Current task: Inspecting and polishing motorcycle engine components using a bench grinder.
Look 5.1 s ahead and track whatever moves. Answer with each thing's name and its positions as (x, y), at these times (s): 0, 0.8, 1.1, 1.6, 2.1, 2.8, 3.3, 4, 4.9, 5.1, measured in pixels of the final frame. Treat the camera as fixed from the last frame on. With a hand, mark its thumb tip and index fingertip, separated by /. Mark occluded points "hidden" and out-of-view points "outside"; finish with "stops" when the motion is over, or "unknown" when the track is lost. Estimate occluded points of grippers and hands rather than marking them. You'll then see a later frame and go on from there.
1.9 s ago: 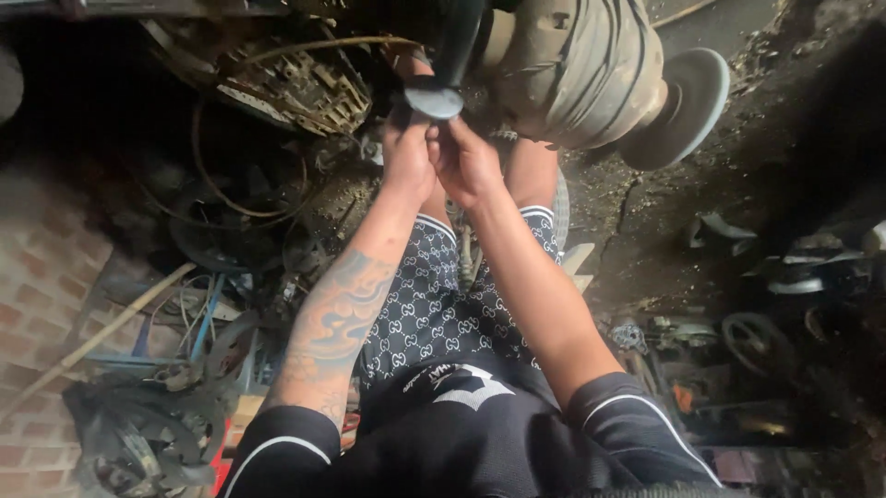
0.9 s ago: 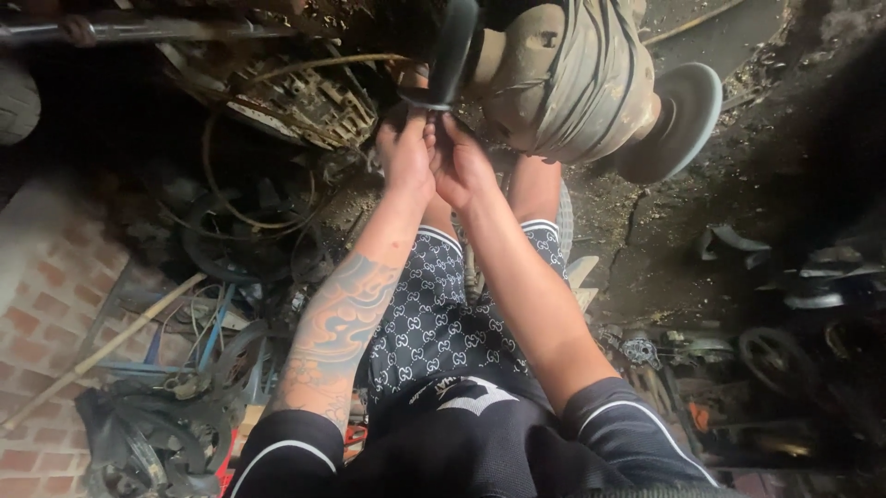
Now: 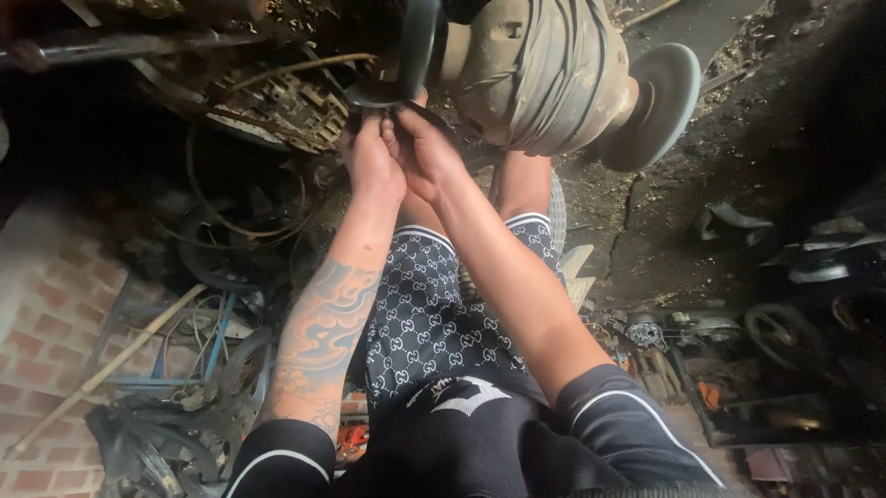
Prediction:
round metal engine part: (375, 97) (401, 167) (401, 159) (385, 123) (380, 107) (403, 122) (413, 119) (419, 118) (398, 98) (390, 106)
left hand: (404, 108)/(394, 108) (405, 161)/(392, 159) (401, 156)/(393, 143) (385, 136)/(374, 115) (376, 118)/(379, 109) (394, 126)/(392, 111) (405, 119)/(409, 104) (407, 133)/(411, 123) (395, 110)/(380, 125) (387, 120)/(377, 127)
right hand: (396, 114)/(394, 113) (419, 175)/(412, 170) (414, 172)/(400, 162) (400, 131)/(391, 120) (398, 120)/(388, 113) (417, 135)/(411, 124) (425, 128)/(421, 128) (432, 127)/(428, 128) (411, 108)/(407, 112) (403, 117)/(398, 108)

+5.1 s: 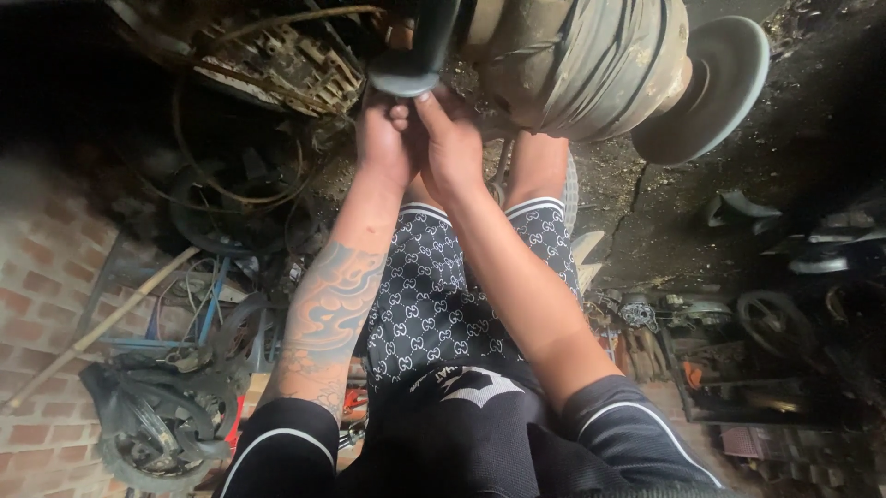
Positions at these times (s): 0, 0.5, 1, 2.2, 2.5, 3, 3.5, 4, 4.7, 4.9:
round metal engine part: (403, 77) (410, 181) (423, 114) (412, 115) (424, 125) (435, 99) (442, 89) (444, 92) (436, 135) (433, 110)
left hand: (398, 92)/(387, 100) (402, 145)/(405, 151) (383, 106)/(421, 86) (369, 118)/(399, 95) (378, 125)/(409, 114) (447, 115)/(437, 77) (448, 116)/(449, 102) (444, 122)/(447, 109) (443, 175)/(430, 152) (444, 132)/(404, 59)
right hand: (418, 92)/(412, 81) (422, 191)/(412, 194) (437, 134)/(432, 118) (436, 136)/(428, 119) (437, 146)/(429, 130) (443, 115)/(438, 104) (444, 111)/(435, 108) (448, 105)/(429, 125) (438, 161)/(439, 159) (446, 135)/(441, 128)

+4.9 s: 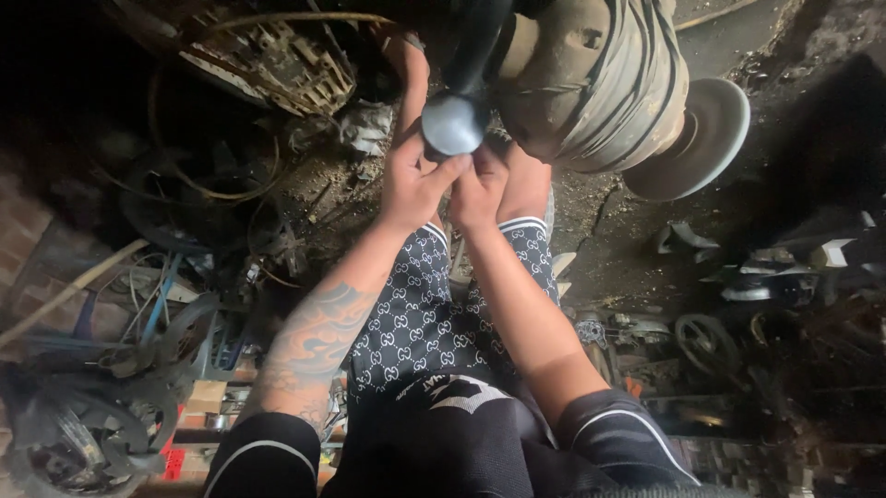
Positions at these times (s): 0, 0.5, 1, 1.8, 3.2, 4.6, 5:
round metal engine part: (454, 125) (464, 117) (471, 122) (451, 180) (463, 100) (459, 100) (441, 160)
left hand: (471, 147)/(438, 75) (480, 140)/(470, 128) (479, 145)/(472, 95) (457, 220)/(441, 194) (467, 105)/(465, 90) (467, 106)/(463, 100) (446, 196)/(440, 159)
right hand: (460, 149)/(453, 141) (465, 141)/(454, 137) (470, 142)/(459, 140) (456, 209)/(450, 200) (474, 108)/(450, 137) (471, 122)/(458, 105) (464, 158)/(457, 170)

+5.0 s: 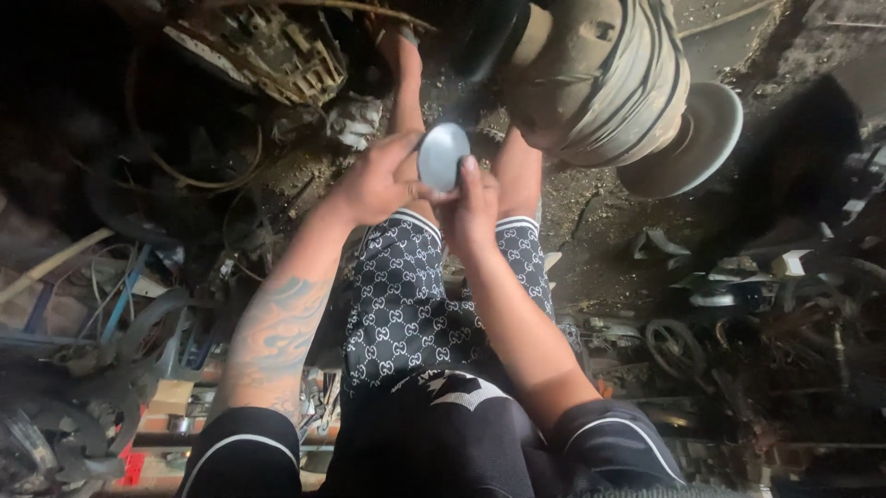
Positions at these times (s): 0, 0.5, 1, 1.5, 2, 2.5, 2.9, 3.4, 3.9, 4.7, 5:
round metal engine part: (443, 156) (449, 126) (453, 108) (448, 116) (432, 143) (438, 103) (447, 108) (448, 119) (451, 100) (461, 123) (461, 113)
left hand: (449, 191)/(444, 155) (453, 142)/(457, 113) (464, 119)/(454, 102) (457, 142)/(438, 131) (435, 152)/(429, 133) (449, 117)/(422, 59) (456, 124)/(452, 113) (457, 130)/(435, 107) (456, 106)/(441, 116) (465, 132)/(449, 115) (464, 121)/(458, 116)
right hand: (464, 156)/(455, 168) (468, 122)/(445, 128) (461, 112)/(436, 102) (451, 119)/(421, 116) (437, 148)/(440, 120) (457, 114)/(453, 97) (468, 122)/(463, 107) (457, 125)/(432, 124) (464, 138)/(441, 137) (539, 185)/(517, 183) (548, 190)/(526, 188)

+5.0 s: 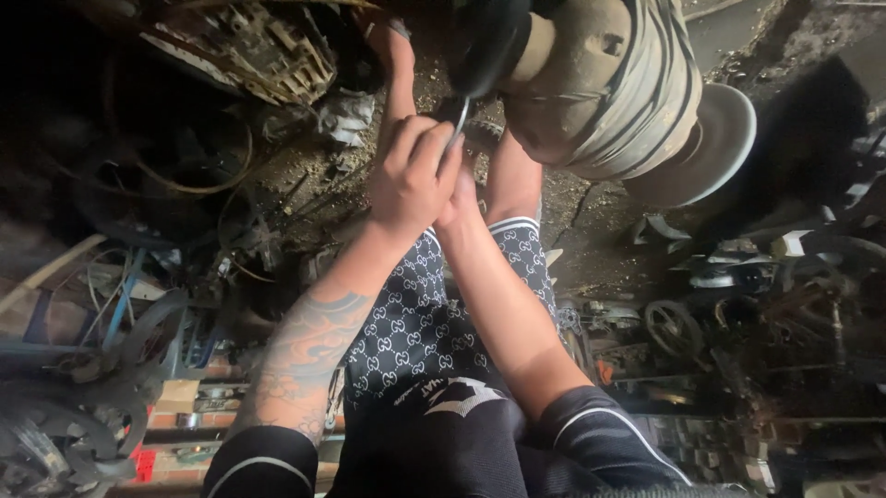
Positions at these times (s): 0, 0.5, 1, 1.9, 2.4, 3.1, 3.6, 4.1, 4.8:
round metal engine part: (457, 119) (443, 114) (438, 149) (414, 103) (435, 132) (438, 114) (440, 106) (436, 136) (437, 115)
left hand: (461, 131)/(454, 127) (446, 116)/(444, 109) (443, 160)/(429, 143) (420, 113)/(411, 110) (434, 148)/(425, 133) (441, 123)/(437, 112) (446, 113)/(445, 102) (440, 151)/(422, 126) (439, 123)/(436, 112)
right hand: (549, 194)/(526, 193) (460, 137)/(437, 136) (455, 131)/(432, 129) (436, 120)/(409, 109) (449, 119)/(432, 123) (450, 108)/(431, 110) (430, 128)/(412, 126) (457, 115)/(439, 114) (449, 105)/(439, 107)

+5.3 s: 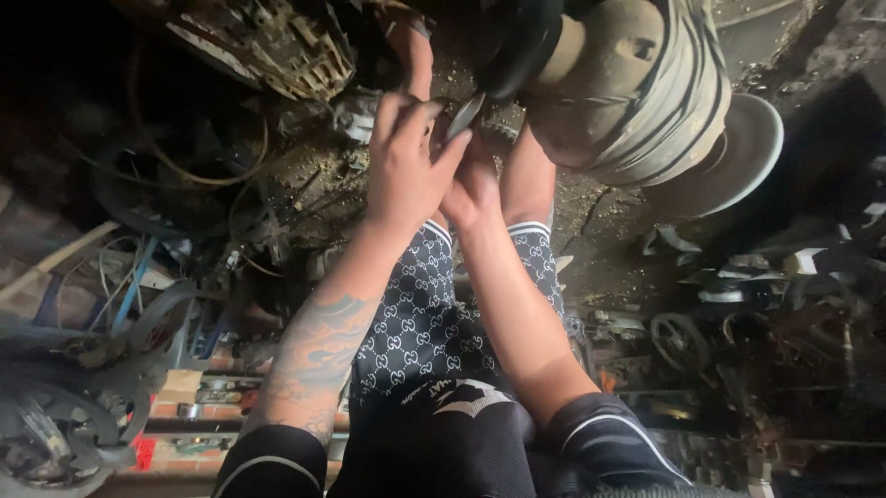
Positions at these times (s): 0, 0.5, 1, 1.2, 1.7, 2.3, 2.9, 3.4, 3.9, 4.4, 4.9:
round metal engine part: (461, 118) (470, 123) (460, 107) (454, 95) (452, 141) (455, 111) (458, 143) (468, 117) (444, 127) (460, 118) (449, 216)
left hand: (465, 132)/(447, 114) (467, 144)/(460, 115) (468, 115)/(457, 90) (458, 106)/(444, 69) (451, 159)/(445, 122) (461, 120)/(452, 116) (459, 168)/(449, 160) (464, 128)/(460, 115) (441, 142)/(437, 133) (457, 139)/(445, 123) (456, 250)/(439, 242)
right hand: (463, 122)/(452, 122) (479, 116)/(462, 110) (459, 109)/(443, 98) (449, 109)/(434, 93) (460, 128)/(453, 113) (476, 112)/(458, 110) (472, 135)/(454, 120) (463, 109)/(446, 107) (443, 130)/(429, 125) (453, 136)/(441, 140) (495, 234)/(456, 160)

